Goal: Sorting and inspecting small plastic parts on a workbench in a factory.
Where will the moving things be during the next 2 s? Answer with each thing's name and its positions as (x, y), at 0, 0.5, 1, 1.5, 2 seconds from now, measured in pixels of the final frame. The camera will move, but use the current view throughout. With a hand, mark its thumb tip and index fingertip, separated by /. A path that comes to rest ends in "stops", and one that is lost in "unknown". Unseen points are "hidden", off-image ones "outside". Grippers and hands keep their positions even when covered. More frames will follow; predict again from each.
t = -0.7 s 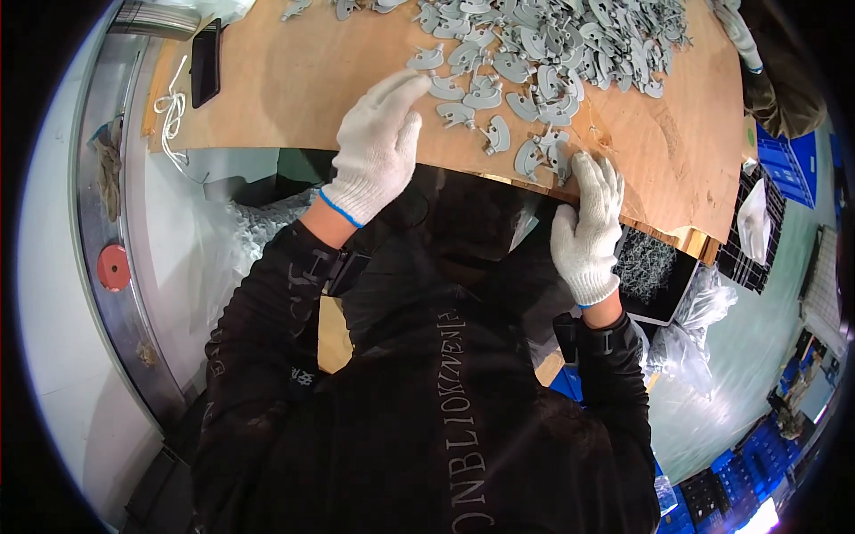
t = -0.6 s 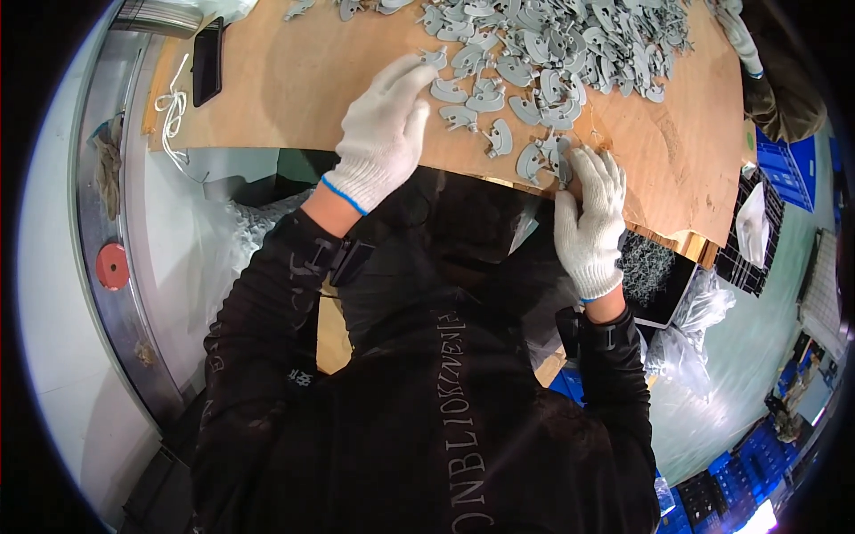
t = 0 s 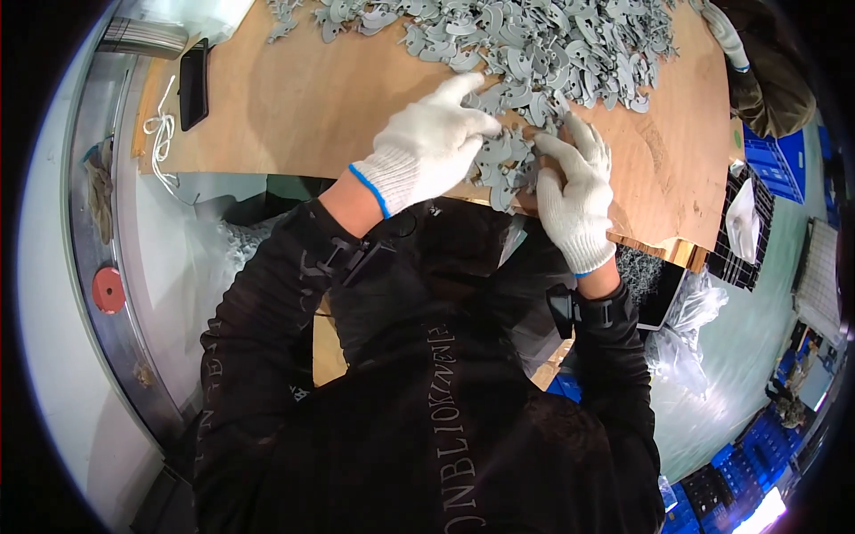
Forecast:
bunch of small grey plastic parts: (502, 163) (497, 187) hidden hidden hidden
bunch of small grey plastic parts: (514, 51) (514, 51) (514, 51) (546, 60) (545, 109)
left hand: (469, 130)/(486, 118) (469, 151)/(487, 133) (483, 199)/(506, 191) (539, 98)/(545, 60) (523, 145)/(530, 119)
right hand: (556, 160)/(547, 124) (546, 181)/(544, 142) (542, 232)/(532, 207) (589, 119)/(595, 80) (572, 196)/(565, 169)

